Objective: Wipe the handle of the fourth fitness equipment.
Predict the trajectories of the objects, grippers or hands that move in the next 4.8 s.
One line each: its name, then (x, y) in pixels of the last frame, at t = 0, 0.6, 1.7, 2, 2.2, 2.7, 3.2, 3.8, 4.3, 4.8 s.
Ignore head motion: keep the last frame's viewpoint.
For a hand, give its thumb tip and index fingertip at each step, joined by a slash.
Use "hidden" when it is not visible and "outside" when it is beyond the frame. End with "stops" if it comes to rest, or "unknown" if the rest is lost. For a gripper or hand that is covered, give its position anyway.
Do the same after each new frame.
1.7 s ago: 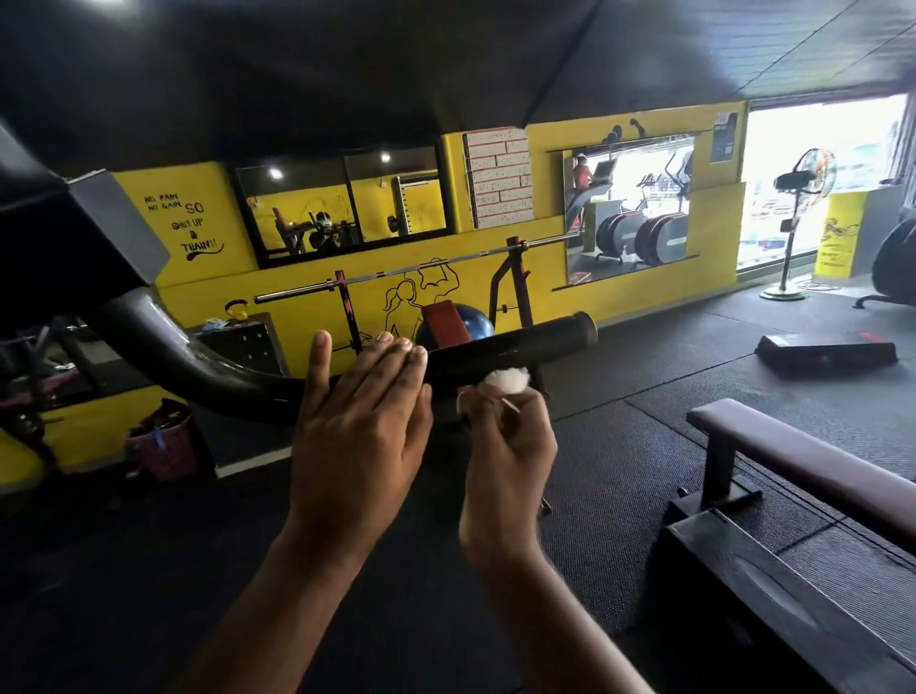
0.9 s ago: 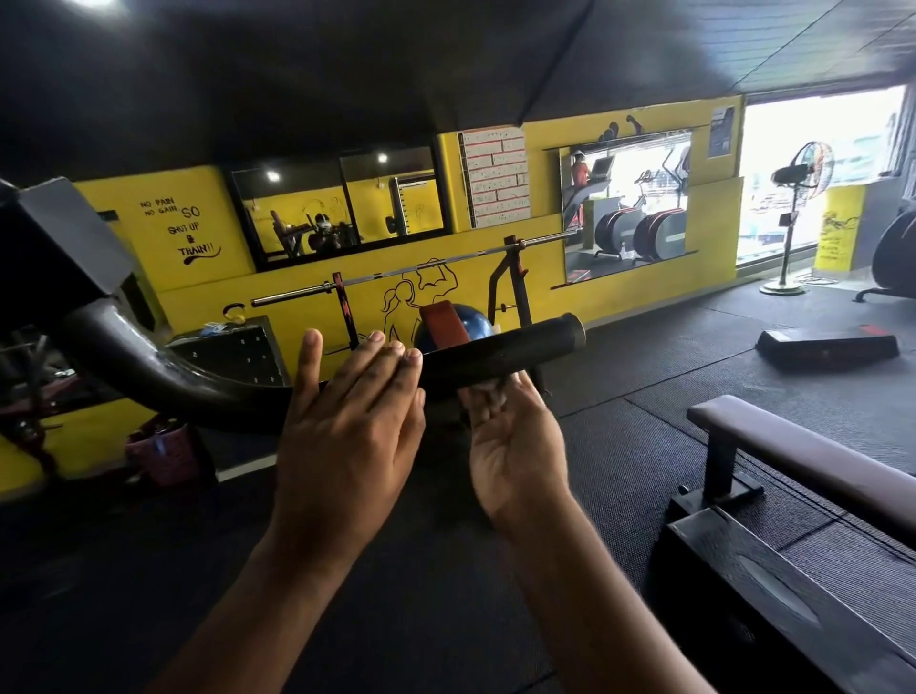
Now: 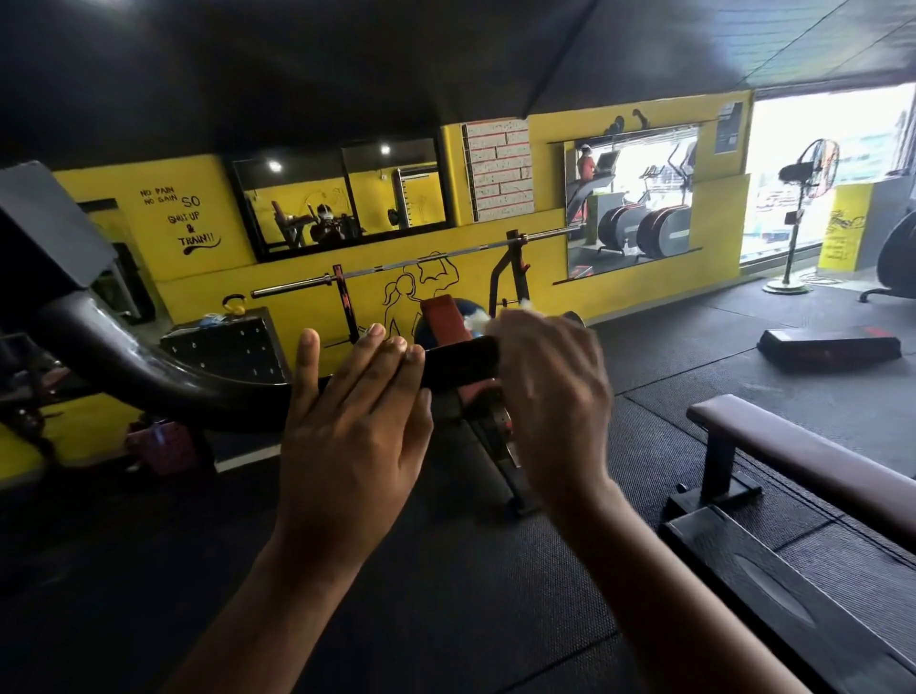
crumpled white wipe: (482, 322) (486, 320) (576, 347) (566, 364) (528, 317) (571, 377) (375, 318) outside outside outside
left hand: (419, 392)/(404, 352) (428, 379)/(415, 347) (448, 380)/(438, 339) (453, 382)/(444, 338) (458, 383)/(449, 336) (459, 384)/(450, 337) (362, 350)/(356, 310) outside outside outside
right hand: (493, 351)/(489, 323) (495, 314)/(476, 308) (539, 367)/(550, 357) (525, 370)/(522, 350) (517, 353)/(501, 339) (539, 371)/(543, 369) (404, 359)/(391, 333) outside outside outside

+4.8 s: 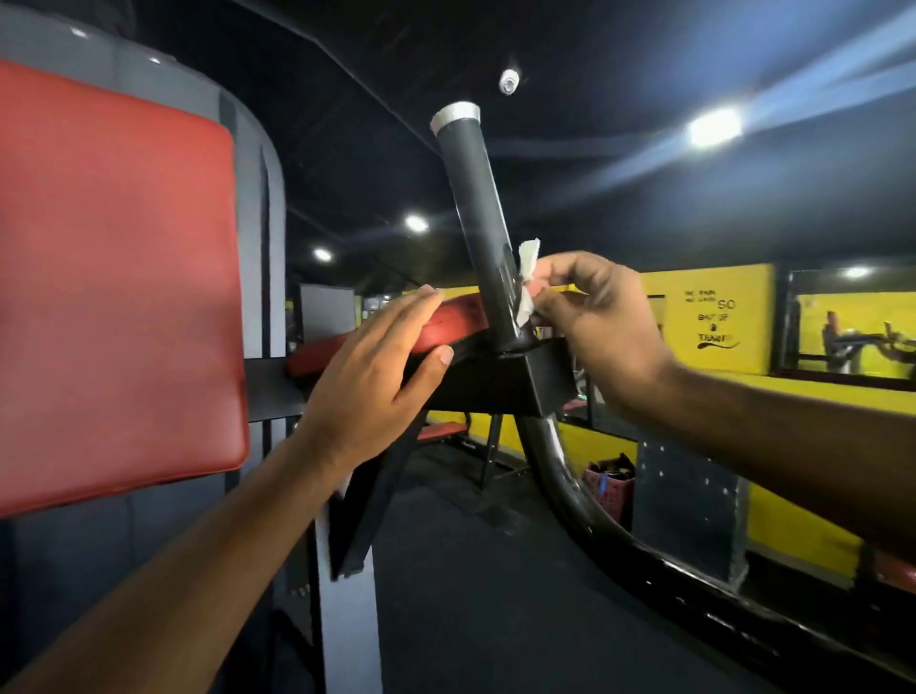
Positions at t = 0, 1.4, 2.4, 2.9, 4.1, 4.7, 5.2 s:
crumpled white wipe: (527, 280) (540, 262) (487, 315) (452, 220) (520, 169) (466, 203) (442, 212)
right hand: (532, 288)/(526, 285) (530, 298)/(523, 299) (533, 296)/(485, 300) (495, 219)/(452, 210) (509, 212)/(501, 208) (476, 208)/(460, 193) (451, 198)/(435, 184)

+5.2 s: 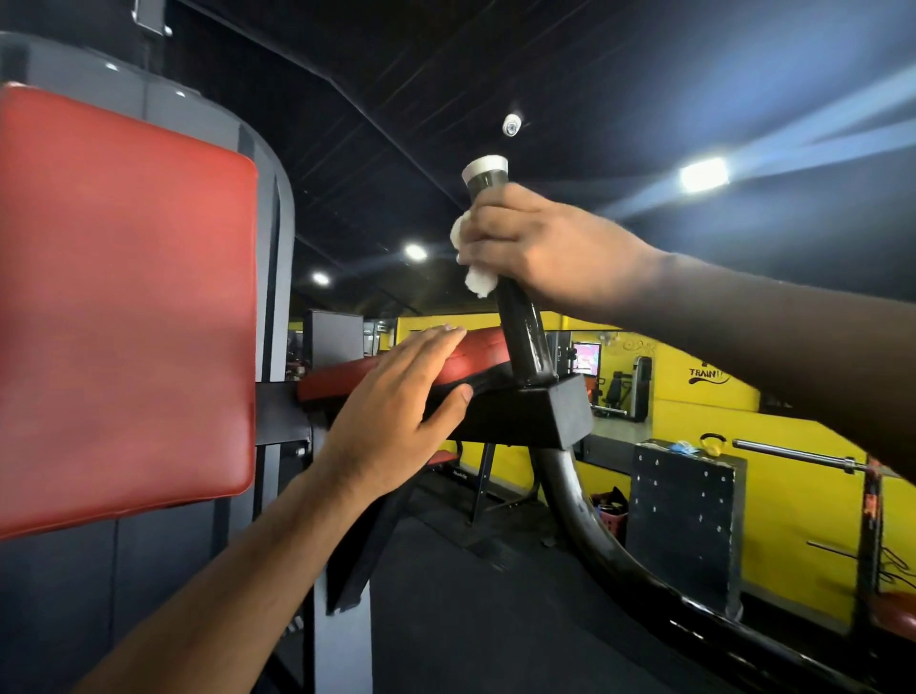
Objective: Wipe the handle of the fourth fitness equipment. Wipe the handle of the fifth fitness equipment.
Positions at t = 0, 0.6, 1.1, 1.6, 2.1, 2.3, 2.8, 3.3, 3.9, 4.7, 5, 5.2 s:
crumpled white wipe: (471, 253) (526, 192) (505, 252) (462, 211) (492, 257) (529, 190) (545, 286) (334, 614) hidden hidden hidden hidden
left hand: (464, 383)/(456, 321) (466, 382)/(456, 321) (467, 384)/(458, 320) (467, 384)/(457, 323) (463, 388)/(452, 325) (461, 390)/(451, 327) (464, 413)/(444, 348) outside unknown
right hand: (481, 241)/(465, 227) (514, 230)/(485, 228) (520, 259)/(505, 243) (483, 229)/(470, 226) (525, 258)/(505, 249) (522, 209)/(507, 202) (551, 307)/(546, 323) outside/(321, 691) unknown

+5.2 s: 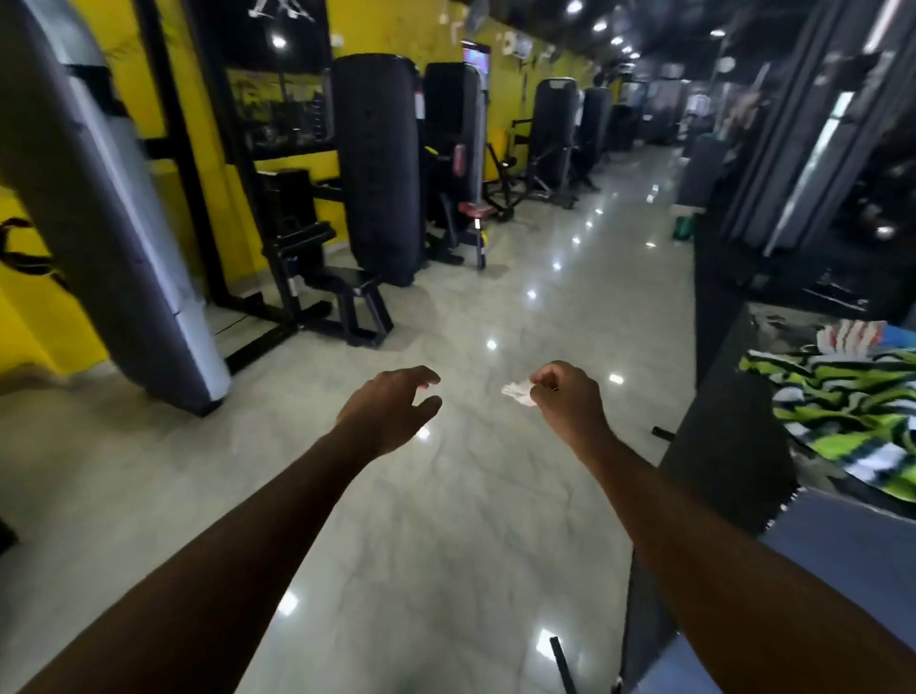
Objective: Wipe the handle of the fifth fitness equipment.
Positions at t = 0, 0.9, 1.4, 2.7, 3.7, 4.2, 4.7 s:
crumpled white wipe: (521, 392) (648, 243) (720, 201) outside outside outside outside
left hand: (439, 399)/(438, 381) (600, 225)/(603, 225) (694, 187)/(700, 187) outside outside outside outside
right hand: (538, 391)/(530, 384) (662, 239)/(658, 238) (727, 201)/(726, 200) outside outside outside outside

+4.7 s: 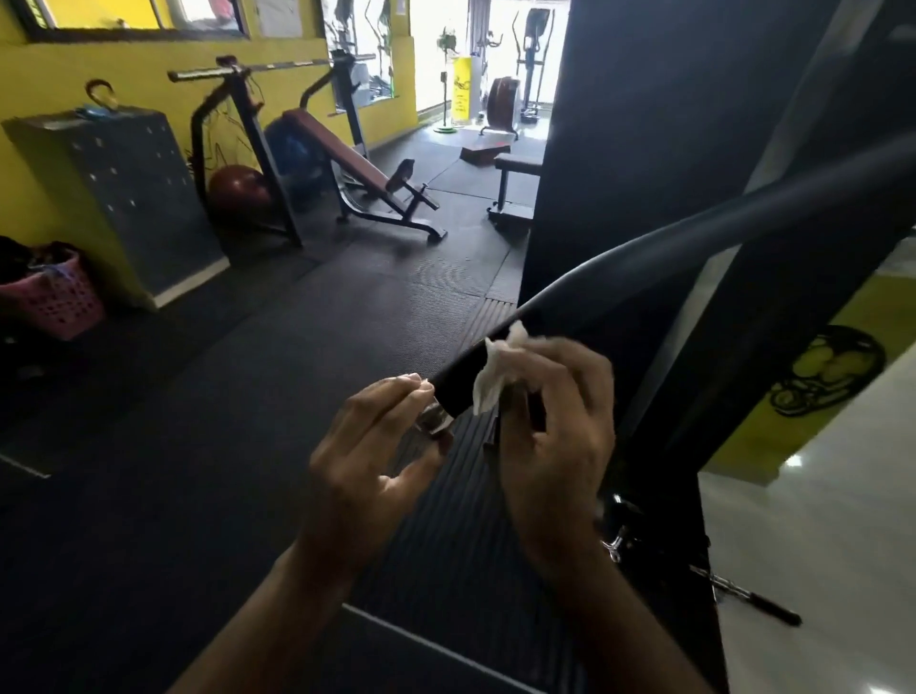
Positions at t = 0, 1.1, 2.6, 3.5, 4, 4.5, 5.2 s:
crumpled white wipe: (495, 368) (433, 339) (521, 359) (468, 310) (465, 279) (512, 252) (509, 283)
black lat pulldown bar: (687, 240) (741, 244) (796, 224) (746, 237) (782, 227) (816, 224) (845, 220)
left hand: (433, 426)/(418, 388) (424, 393)/(418, 359) (434, 382)/(437, 349) (437, 345)/(436, 324) (452, 313)/(452, 287) (469, 317)/(473, 287) (481, 327)/(490, 298)
right hand: (506, 380)/(507, 358) (429, 346)/(434, 324) (494, 358)/(493, 339) (477, 308)/(480, 298) (483, 265)/(491, 251) (507, 250)/(505, 250) (502, 284)/(499, 274)

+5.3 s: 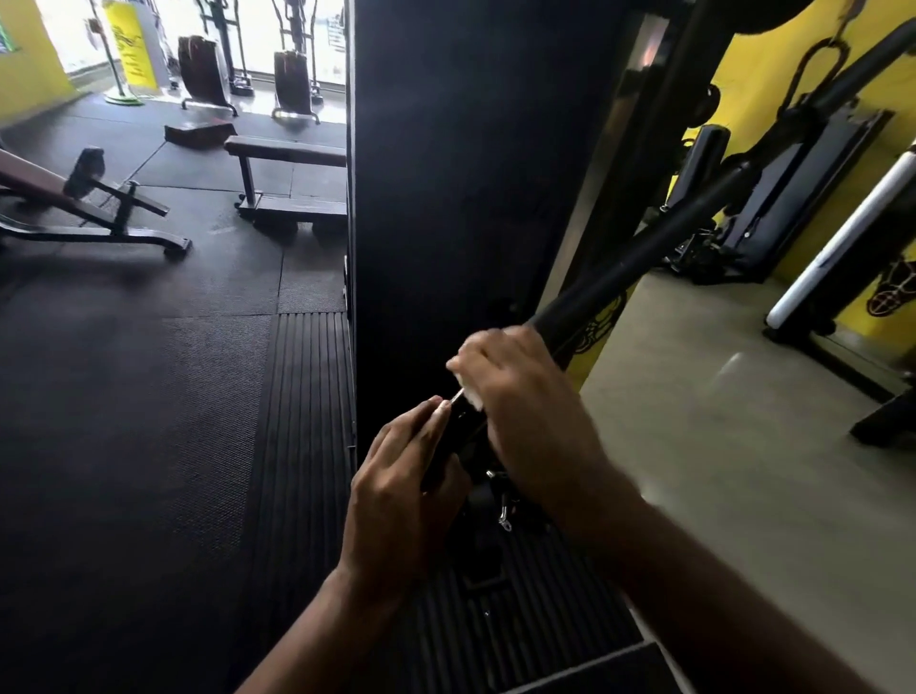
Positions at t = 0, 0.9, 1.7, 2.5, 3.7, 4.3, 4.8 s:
crumpled white wipe: (469, 389) (519, 418) (497, 373) (517, 377) (560, 377) (580, 351) (573, 310)
black lat pulldown bar: (684, 222) (698, 224) (693, 220) (714, 210) (694, 209) (722, 206) (728, 197)
left hand: (453, 450)/(442, 403) (447, 456)/(444, 401) (439, 451)/(435, 403) (493, 446)/(489, 395) (500, 424)/(493, 372) (498, 405)/(490, 365) (499, 375)/(489, 342)
right hand: (465, 398)/(449, 362) (505, 405)/(504, 382) (481, 400)/(488, 368) (509, 371)/(495, 369) (540, 393)/(543, 372) (549, 353)/(553, 337) (565, 329)/(566, 315)

